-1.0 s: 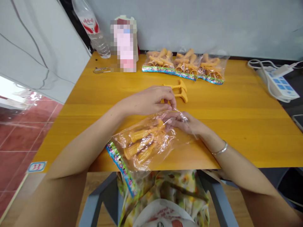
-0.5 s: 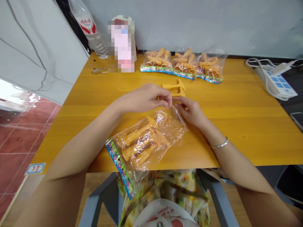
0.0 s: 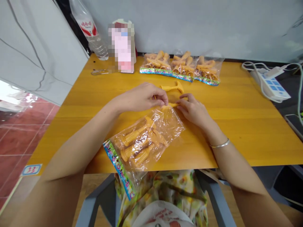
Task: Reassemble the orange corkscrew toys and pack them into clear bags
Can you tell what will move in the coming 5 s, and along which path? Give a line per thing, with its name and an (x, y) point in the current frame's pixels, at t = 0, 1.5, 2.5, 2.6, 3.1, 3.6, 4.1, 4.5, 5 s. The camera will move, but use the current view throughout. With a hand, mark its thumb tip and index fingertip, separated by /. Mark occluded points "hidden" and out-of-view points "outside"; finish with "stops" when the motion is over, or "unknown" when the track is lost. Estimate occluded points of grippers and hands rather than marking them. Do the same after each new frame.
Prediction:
clear bag with colorful header: (142, 145) (142, 140) (140, 145) (140, 145) (141, 144) (140, 143) (138, 137) (138, 124) (141, 127)
orange corkscrew: (173, 105) (156, 131) (145, 148) (143, 148) (143, 144) (142, 146) hidden hidden hidden
orange corkscrew: (172, 88) (172, 88) (168, 90) (181, 83) (168, 111) (161, 114) (148, 134) (150, 129) (151, 121)
left hand: (164, 103)/(166, 106) (165, 99)/(167, 103) (158, 104)/(159, 107) (158, 103)/(158, 107) (158, 101)/(158, 105) (157, 100)/(158, 104) (159, 101)/(158, 104) (161, 89)/(163, 91) (160, 103)/(155, 107)
right hand: (180, 106)/(177, 102) (164, 121)/(160, 119) (170, 93)/(170, 81) (177, 89)/(179, 77) (173, 102)/(175, 99) (169, 107)/(174, 108) (163, 124)/(161, 133) (170, 109)/(167, 122) (170, 107)/(169, 115)

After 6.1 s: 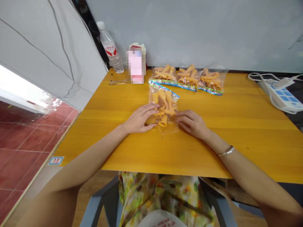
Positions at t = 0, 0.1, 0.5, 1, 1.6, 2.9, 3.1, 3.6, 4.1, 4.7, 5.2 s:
clear bag with colorful header: (163, 106) (164, 107) (165, 104) (167, 103) (167, 103) (168, 106) (170, 105) (170, 103) (165, 102) (190, 113) (227, 97)
left hand: (156, 126)/(159, 113) (159, 134)/(163, 112) (164, 124)/(166, 108) (164, 116)/(162, 111) (164, 130)/(170, 116) (157, 113)/(156, 112) (156, 113)/(158, 111) (164, 121)/(175, 114) (163, 119)/(170, 111) (165, 125)/(167, 107) (166, 128)/(169, 115)
right hand: (178, 121)/(175, 122) (179, 121)/(177, 120) (174, 126)/(172, 126) (174, 125)/(174, 126) (183, 119)/(180, 113) (177, 113)/(182, 122) (177, 114)/(183, 122) (180, 114)/(181, 115) (180, 120)/(174, 114) (210, 106)/(206, 103) unknown

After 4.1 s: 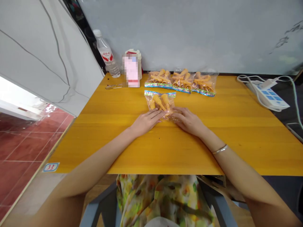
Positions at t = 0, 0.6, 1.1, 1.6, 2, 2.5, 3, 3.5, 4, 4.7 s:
clear bag with colorful header: (160, 104) (184, 114) (218, 98) (235, 91) (231, 90) stops
clear bag with colorful header: (205, 84) (205, 84) (205, 84) (205, 84) (203, 84) (180, 108) (154, 110) (156, 113) stops
left hand: (160, 121)/(166, 112) (161, 127)/(163, 109) (163, 129)/(165, 117) (162, 130)/(167, 117) (162, 129)/(166, 119) (159, 118)/(159, 111) (140, 101)/(137, 95) (147, 108)/(144, 97) (139, 101)/(139, 99) (140, 106)/(139, 104)
right hand: (176, 121)/(170, 115) (202, 107)/(198, 104) unknown

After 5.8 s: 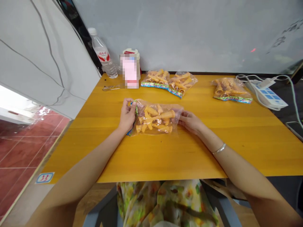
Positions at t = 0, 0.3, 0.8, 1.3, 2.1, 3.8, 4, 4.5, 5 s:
clear bag with colorful header: (155, 119) (156, 119) (157, 121) (157, 122) (153, 122) (125, 107) (130, 112) (111, 101) (93, 92)
orange corkscrew: hidden hidden hidden hidden hidden (139, 114) (144, 116) (146, 114) (146, 114)
orange corkscrew cap: hidden hidden hidden hidden hidden (145, 119) (150, 122) (151, 120) (151, 120)
left hand: (138, 102)/(134, 104) (138, 101)/(135, 103) (142, 103)/(142, 107) (140, 102)/(141, 107) (133, 99)/(135, 104) (102, 90)/(108, 95) (120, 95)/(119, 102) unknown
right hand: (173, 116)/(172, 111) (173, 115)/(168, 115) (173, 114)/(168, 112) (169, 118)/(163, 113) (165, 123)/(161, 113) (179, 108)/(179, 104) (181, 107)/(181, 101) (179, 110)/(180, 102) (177, 112)/(180, 101)

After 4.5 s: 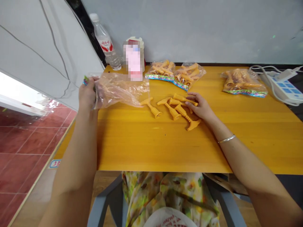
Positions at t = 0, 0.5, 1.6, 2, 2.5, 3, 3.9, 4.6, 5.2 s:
clear bag with colorful header: (115, 93) (97, 83) (106, 75) (113, 83) (112, 90) stops
orange corkscrew: (151, 107) (151, 107) (151, 107) (151, 107) (153, 110) (168, 111) (181, 130) stops
orange corkscrew: (169, 108) (169, 108) (169, 108) (169, 108) (169, 108) (169, 108) (169, 108) (171, 103) (170, 117)
orange corkscrew: (185, 100) (185, 100) (191, 97) stops
orange corkscrew cap: (156, 113) (156, 113) (156, 113) (156, 113) (157, 112) (153, 111) (145, 105) (145, 109) (146, 114)
right hand: (184, 103)/(186, 94) (182, 105)/(186, 94) (177, 115)/(176, 104) (175, 117)/(173, 106) (179, 111)/(174, 105) (179, 107)/(172, 104) (185, 137)/(190, 139) (178, 112)/(177, 106) (166, 133)/(166, 115)

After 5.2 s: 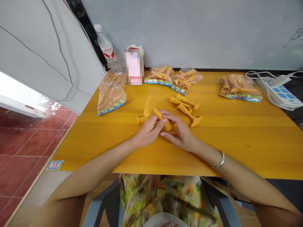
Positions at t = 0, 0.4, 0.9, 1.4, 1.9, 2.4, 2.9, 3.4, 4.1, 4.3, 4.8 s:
orange corkscrew: (163, 120) (170, 119) (164, 138) (177, 115) (171, 120) (178, 120) stops
orange corkscrew: (189, 115) (189, 115) (189, 115) (189, 115) (189, 115) (188, 114) (186, 111) (168, 134) (170, 129) (192, 108) (191, 107)
orange corkscrew cap: (142, 120) (142, 120) (142, 120) (142, 120) (142, 120) (144, 122) (144, 114) stops
orange corkscrew cap: hidden hidden (156, 138) (125, 99) (139, 108) (142, 109) stops
orange corkscrew cap: (183, 109) (183, 109) (183, 109) (183, 109) (183, 109) (182, 108) (183, 110) (156, 127) (150, 123) (122, 98) (132, 98)
left hand: (167, 119)/(170, 117) (160, 118)/(161, 115) (163, 141)/(156, 140) (138, 103)/(136, 106) (144, 109)/(145, 106) (151, 120)/(152, 104) (146, 117)/(150, 104) (160, 128)/(167, 126) (155, 126)/(145, 125) (137, 102)/(128, 105) (135, 101)/(132, 98)
right hand: (162, 135)/(162, 118) (177, 123)/(170, 114) (182, 162)/(178, 154) (184, 126)/(182, 126) (181, 123)/(175, 123) (186, 115)/(182, 111) (191, 114)/(189, 108) (171, 138)/(169, 128) (178, 136)/(172, 138) (195, 115)/(190, 117) (192, 108)/(193, 109)

